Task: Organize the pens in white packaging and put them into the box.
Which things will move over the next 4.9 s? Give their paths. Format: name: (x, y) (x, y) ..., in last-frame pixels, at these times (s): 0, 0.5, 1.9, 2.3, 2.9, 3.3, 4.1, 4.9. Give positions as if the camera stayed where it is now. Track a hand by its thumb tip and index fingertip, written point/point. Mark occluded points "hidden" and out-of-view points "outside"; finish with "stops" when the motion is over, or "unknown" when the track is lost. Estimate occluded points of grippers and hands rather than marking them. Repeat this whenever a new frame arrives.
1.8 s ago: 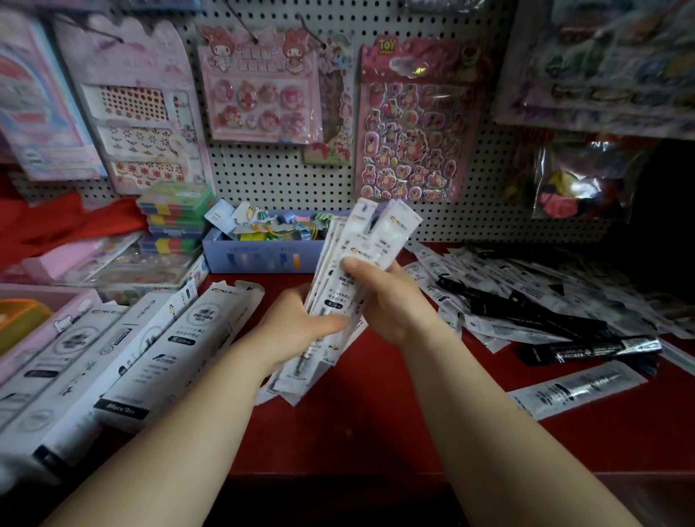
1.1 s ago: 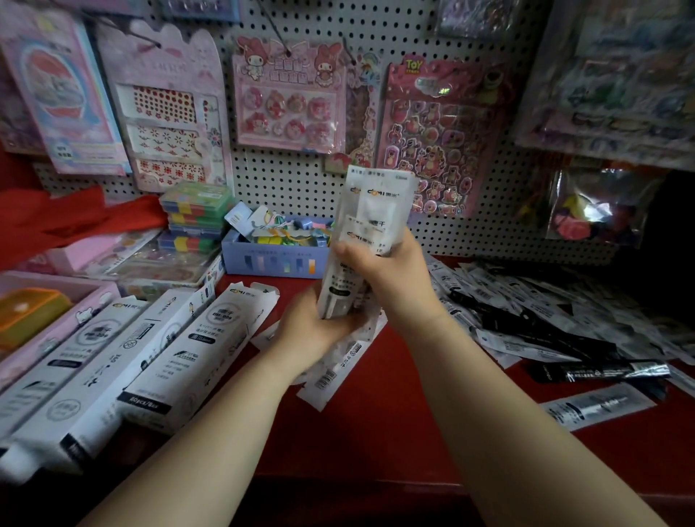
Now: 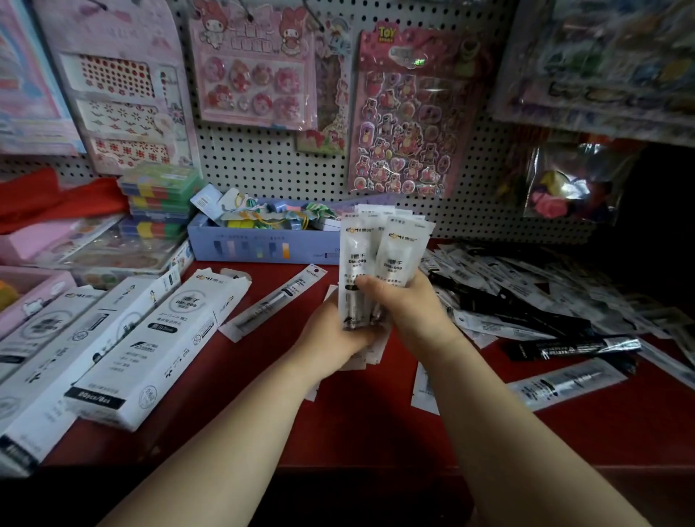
bundle of white pen packets: (377, 277) (374, 274) (333, 290) (268, 308) (339, 300) (477, 331) (493, 316) (481, 319)
white cardboard pen box: (76, 359) (76, 359) (76, 359) (83, 353) (152, 297) (313, 374) (327, 371) (333, 356)
left hand: (383, 326)/(392, 304) (392, 331)/(404, 292) (276, 334)/(264, 295) (102, 348)/(73, 305) (152, 322)/(132, 242) (335, 466)/(329, 362) (335, 414)/(355, 321) (351, 388)/(355, 302)
right hand: (349, 279)/(354, 265) (350, 282)/(354, 252) (312, 266)/(301, 278) (239, 285)/(229, 295) (314, 275)/(301, 283) (451, 305)/(441, 317) (478, 283)/(480, 289) (469, 292)/(458, 292)

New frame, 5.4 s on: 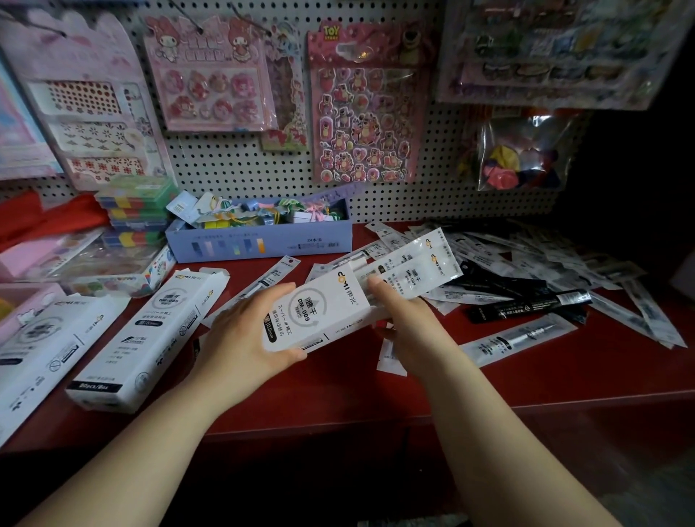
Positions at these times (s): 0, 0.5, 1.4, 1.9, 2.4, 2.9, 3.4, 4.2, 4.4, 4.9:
white cardboard pen box: (291, 321) (288, 318) (291, 327) (181, 301) (89, 329) (105, 316) (71, 346) stops
white pen packet: (255, 288) (255, 288) (255, 288) (255, 288) (255, 288) (255, 288) (283, 289) (326, 299) (314, 292) (313, 290)
white pen packet: (297, 296) (297, 296) (297, 296) (297, 296) (297, 296) (297, 296) (297, 296) (327, 291) (313, 287) (301, 285)
white pen packet: (391, 353) (391, 353) (391, 353) (391, 353) (391, 353) (391, 353) (375, 289) (329, 312) (315, 320) (273, 269)
left hand: (307, 353)/(298, 280) (303, 354)/(292, 282) (305, 356)/(302, 282) (197, 326)/(177, 261) (96, 316)/(66, 294) (139, 293)/(112, 267) (273, 300)/(278, 285) (290, 313)/(294, 304) (279, 312)/(288, 320) (307, 324)/(310, 304)
right hand: (366, 278)/(357, 280) (388, 274)/(378, 278) (368, 301)/(370, 309) (313, 333)/(312, 315) (277, 361)/(280, 323) (318, 320)/(322, 289) (365, 319)/(382, 291) (365, 315)/(352, 292) (347, 300)/(357, 284) (282, 280)/(278, 268)

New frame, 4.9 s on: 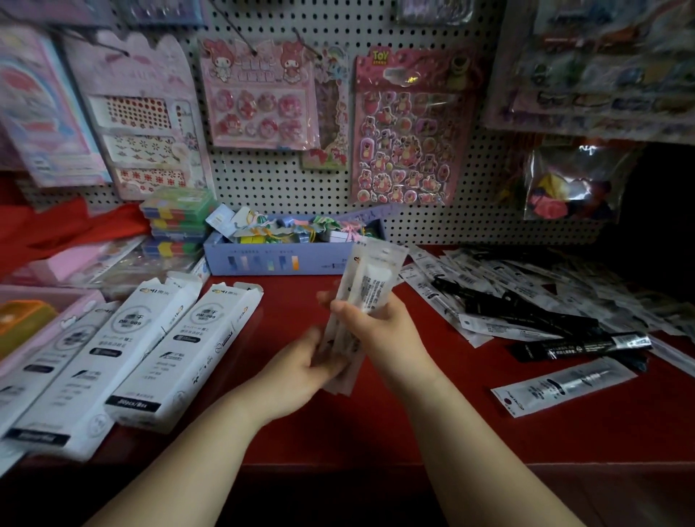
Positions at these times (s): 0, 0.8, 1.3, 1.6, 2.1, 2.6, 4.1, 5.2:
white cardboard pen box: (109, 359) (109, 359) (125, 348) (142, 304) (285, 336) (285, 339) (298, 344) (136, 344)
white pen packet: (353, 315) (333, 313) (345, 308) (388, 284) (462, 269) (450, 272) hidden hidden
white pen packet: (358, 317) (342, 317) (354, 317) (395, 296) (469, 285) (463, 289) hidden hidden
white pen packet: (365, 315) (337, 319) (351, 324) (396, 308) (495, 299) (492, 304) hidden hidden
left hand: (349, 352)/(354, 332) (237, 322)/(242, 303) (157, 335)/(131, 294) (180, 304)/(158, 227) (315, 347)/(331, 258) (319, 346)/(328, 262) (327, 359)/(344, 278) (170, 321)/(151, 295)
right hand: (328, 305)/(326, 294) (324, 319)/(325, 323) (335, 322)/(334, 331) (378, 288)/(379, 302) (447, 273)/(436, 282) (422, 285)/(424, 305) (380, 325)/(395, 339) (329, 377)/(329, 344)

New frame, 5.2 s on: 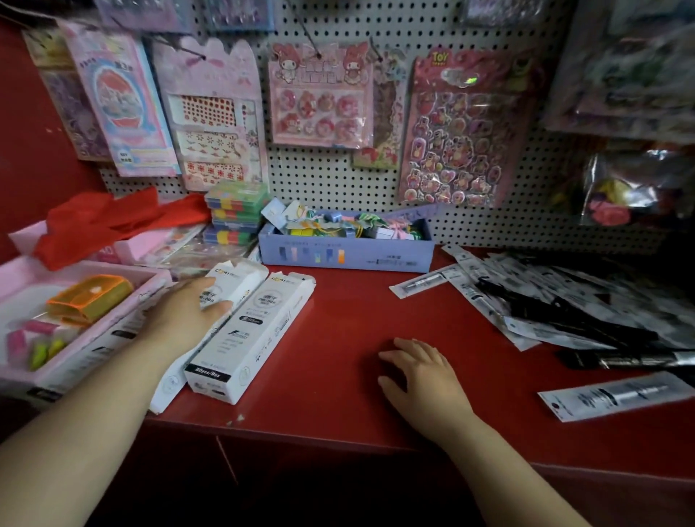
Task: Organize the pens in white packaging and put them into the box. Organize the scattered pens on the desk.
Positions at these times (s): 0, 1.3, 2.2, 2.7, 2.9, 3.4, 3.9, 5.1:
pile of white and black pen packets: (576, 306) (580, 315) (490, 320) (477, 324) (482, 330) (441, 337) (427, 338) (443, 340)
left hand: (231, 302)/(214, 278) (552, 310)/(524, 271) (516, 412)/(486, 308) (492, 280)/(471, 252) (493, 295)/(473, 269) (408, 273)/(418, 261) (452, 311)/(453, 289) (455, 303)/(459, 286)
right hand: (375, 366)/(374, 335) outside (480, 315)/(488, 303) (587, 282)/(615, 270) (571, 286)/(585, 278) (501, 329)/(514, 295) (522, 281)/(533, 265) (502, 276)/(493, 269)

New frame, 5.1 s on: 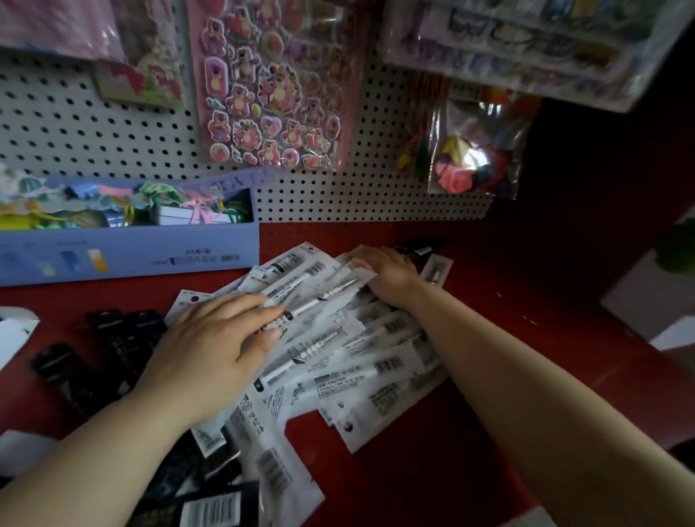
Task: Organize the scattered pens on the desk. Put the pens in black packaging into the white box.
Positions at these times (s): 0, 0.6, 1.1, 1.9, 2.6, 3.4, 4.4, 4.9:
pile of white and black pen packets: (288, 359) (280, 365) (261, 365) (223, 357) (207, 358) (208, 353) (245, 368) (245, 368)
bunch of black pen packets: hidden hidden hidden hidden (25, 485) (35, 474) outside outside
black pen packet: hidden hidden hidden hidden hidden (116, 361) (84, 424) (95, 251)
left hand: (276, 333)/(296, 289) (139, 429)/(89, 342) (217, 371)/(160, 305) outside/(222, 358) outside/(129, 449) (92, 443)/(18, 381) outside (5, 337)/outside
right hand: (354, 261)/(345, 250) (421, 313)/(441, 294) (322, 313)/(334, 293) (280, 300)/(269, 296) (238, 477)/(241, 386) (232, 504)/(213, 447) (75, 456)/(89, 418) (57, 341)/(39, 385)

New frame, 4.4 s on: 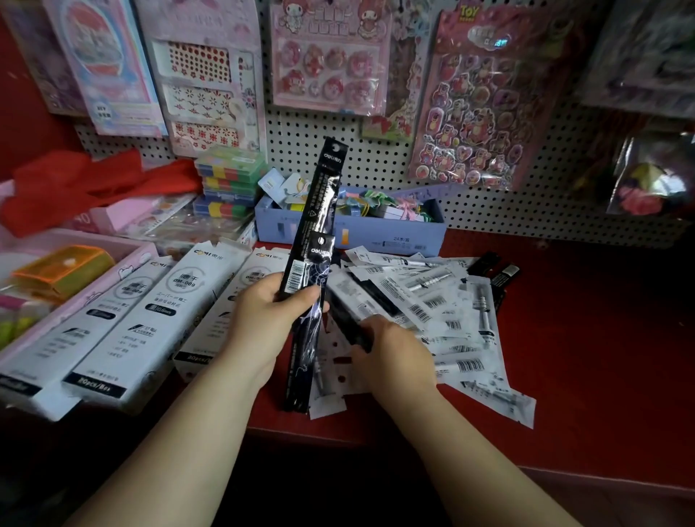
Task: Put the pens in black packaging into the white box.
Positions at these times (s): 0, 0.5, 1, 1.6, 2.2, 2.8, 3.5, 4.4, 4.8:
bunch of black pen packets: (312, 272) (359, 240) (341, 246) (362, 267) (384, 278) (376, 299) (335, 280) (215, 237) (226, 235)
black pen packet: (350, 324) (400, 225) (347, 235) (361, 286) (379, 295) (380, 299) (343, 281) (231, 242) (241, 239)
pair of black pen packets: hidden hidden hidden (314, 263) (314, 263) (314, 263) (314, 263) (351, 273) (362, 236)
left hand: (318, 286)/(322, 277) (366, 258)/(370, 250) (346, 288)/(351, 271) (377, 327)/(356, 280) (387, 331)/(358, 283) (394, 346)/(381, 323) (337, 309)/(343, 313) (231, 266)/(235, 269) (241, 262)/(243, 265)
right hand: (358, 334)/(358, 319) (388, 264)/(394, 278) (335, 266)/(350, 251) (323, 253)/(323, 243) (348, 265)/(351, 264) (343, 276)/(347, 264) (309, 261)/(320, 274) (316, 264)/(331, 260) (331, 200)/(336, 203)

